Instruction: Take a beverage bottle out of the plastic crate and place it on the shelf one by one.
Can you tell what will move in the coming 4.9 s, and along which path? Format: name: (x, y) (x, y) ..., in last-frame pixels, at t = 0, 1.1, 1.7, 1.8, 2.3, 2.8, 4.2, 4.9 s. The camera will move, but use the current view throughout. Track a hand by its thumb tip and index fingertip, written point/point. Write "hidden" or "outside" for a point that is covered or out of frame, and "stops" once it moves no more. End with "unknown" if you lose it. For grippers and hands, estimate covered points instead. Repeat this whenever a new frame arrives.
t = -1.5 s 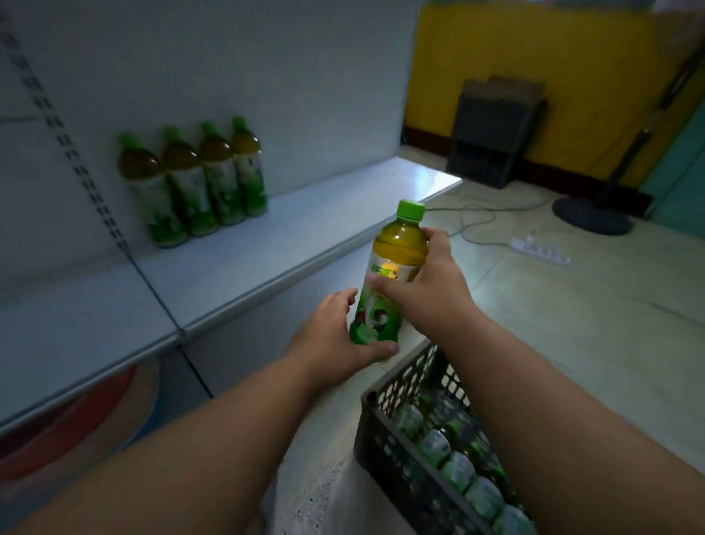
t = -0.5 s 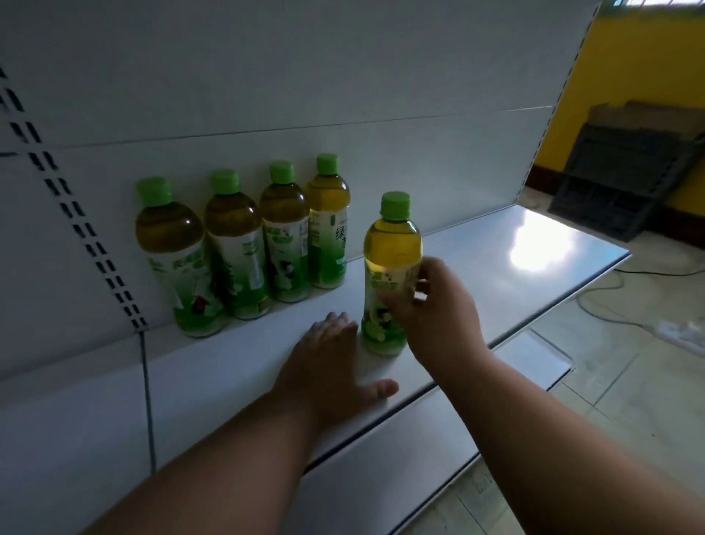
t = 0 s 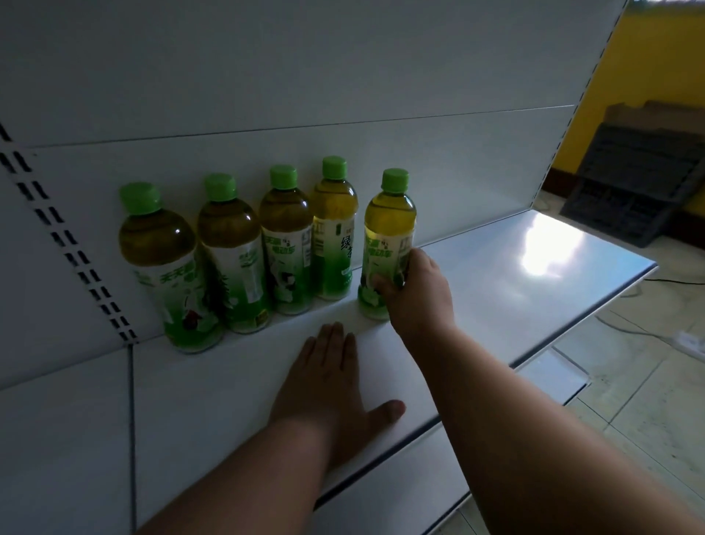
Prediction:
green tea bottle with green cap: (387, 246) (370, 221) stops
green tea bottle with green cap: hidden hidden outside outside outside outside (498, 411) (455, 272)
left hand: (397, 393)/(349, 322) (400, 399)/(366, 335) unknown
right hand: (377, 279)/(397, 258) (419, 337)/(458, 287) outside unknown

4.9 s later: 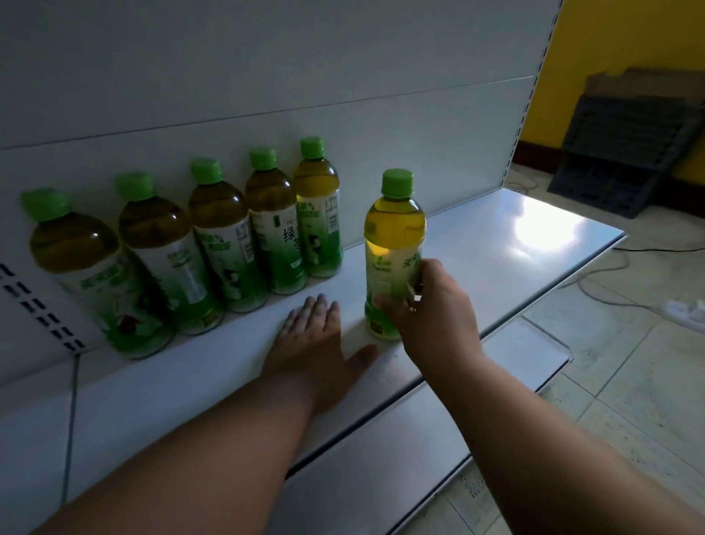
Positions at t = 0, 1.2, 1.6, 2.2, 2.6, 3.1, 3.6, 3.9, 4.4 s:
green tea bottle with green cap: (393, 257) (359, 203) stops
left hand: (372, 337)/(334, 290) (371, 340)/(334, 291) (408, 414)/(394, 349) outside outside outside outside outside outside
right hand: (377, 300)/(405, 278) (353, 247)/(379, 216) (439, 377)/(462, 322) outside outside outside outside outside outside

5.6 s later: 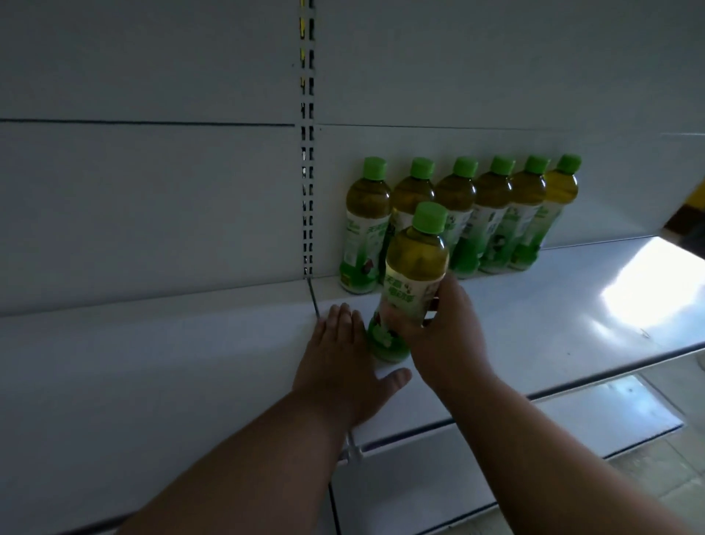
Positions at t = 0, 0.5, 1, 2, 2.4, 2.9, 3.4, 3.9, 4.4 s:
green tea bottle with green cap: (409, 285) (393, 251) stops
left hand: (409, 363)/(355, 300) (405, 362)/(354, 301) (411, 373)/(387, 314) outside outside outside outside outside (575, 455)/(513, 330)
right hand: (381, 313)/(414, 277) (374, 281)/(401, 259) (414, 329)/(443, 287) outside outside outside outside outside (563, 333)/(639, 283)

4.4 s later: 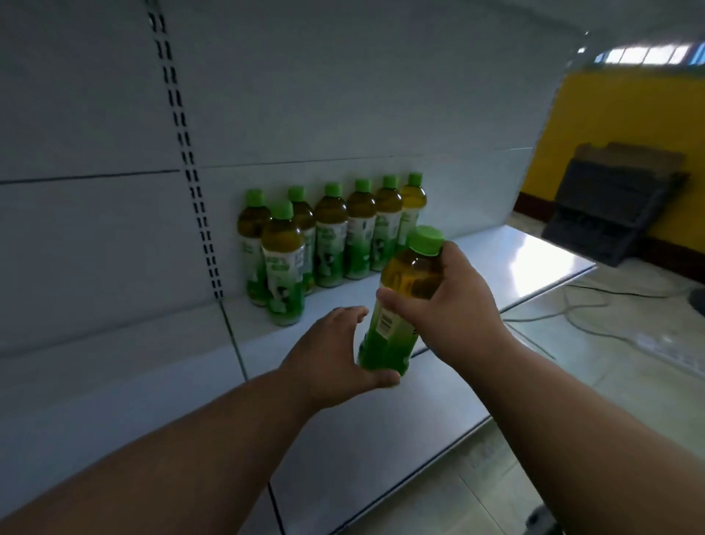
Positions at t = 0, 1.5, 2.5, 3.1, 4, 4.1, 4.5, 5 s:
green tea bottle with green cap: (401, 303) (323, 252) stops
left hand: (409, 377)/(373, 304) (357, 355)/(303, 321) outside outside outside outside outside outside/(543, 467)
right hand: (376, 291)/(413, 251) (316, 283)/(329, 272) outside outside outside outside outside (634, 492)/(681, 441)

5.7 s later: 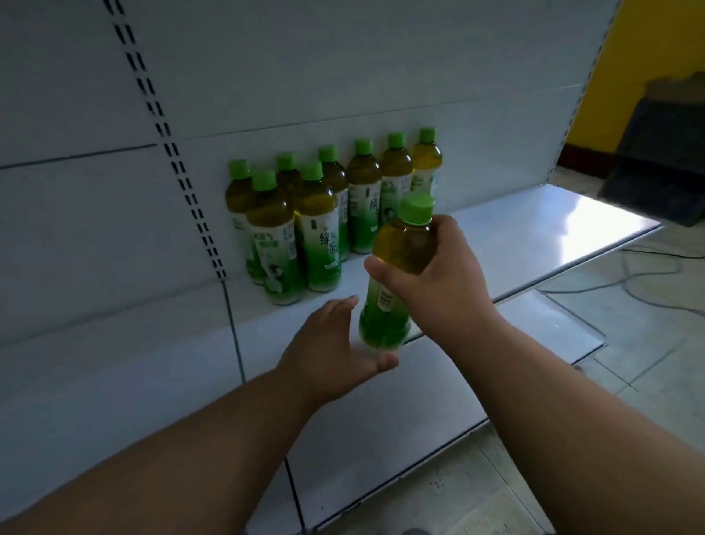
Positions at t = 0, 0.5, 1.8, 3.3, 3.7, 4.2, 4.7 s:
green tea bottle with green cap: (395, 274) (391, 253) (355, 218) stops
left hand: (402, 355)/(357, 288) (384, 319)/(347, 285) (411, 343)/(386, 291) outside outside outside outside/(535, 418)
right hand: (363, 262)/(407, 223) (373, 282)/(403, 246) (440, 312)/(468, 265) outside outside outside (618, 441)/(696, 390)

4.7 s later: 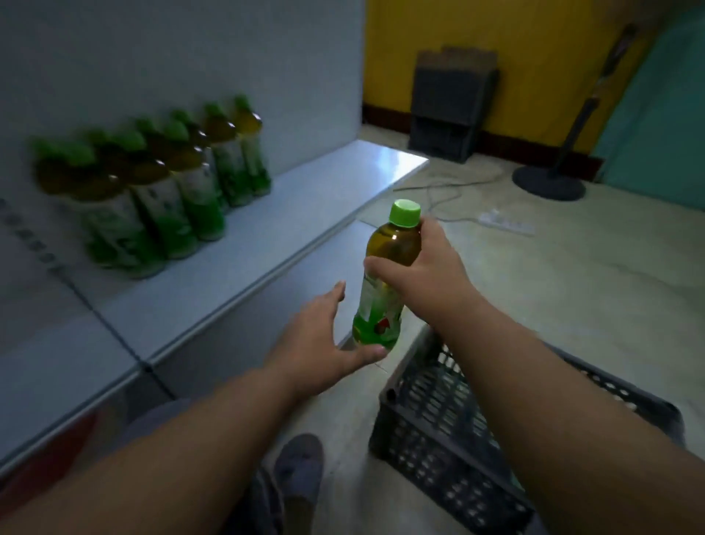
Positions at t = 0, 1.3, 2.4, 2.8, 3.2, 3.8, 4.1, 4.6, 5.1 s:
green tea bottle with green cap: (387, 278) (242, 181) (221, 168) (221, 168) hidden hidden hidden hidden hidden
green tea bottle with green cap: (523, 468) (523, 468) (523, 468) (523, 468) (523, 468) (523, 468) (523, 468) (512, 444) (525, 344)
left hand: (390, 349)/(344, 278) (272, 246)/(232, 225) (268, 248)/(236, 231) (396, 292)/(389, 260) (526, 389)/(518, 353) (523, 427)/(497, 377) (526, 426)/(496, 379) (521, 426)/(493, 375) (504, 378)/(474, 323)
right hand: (364, 259)/(394, 225) (249, 223)/(260, 205) (260, 221)/(268, 199) (412, 290)/(424, 253) (535, 392)/(557, 363) (518, 439)/(541, 440) (499, 454)/(539, 455) (498, 436)/(519, 421) (498, 324)/(524, 308)

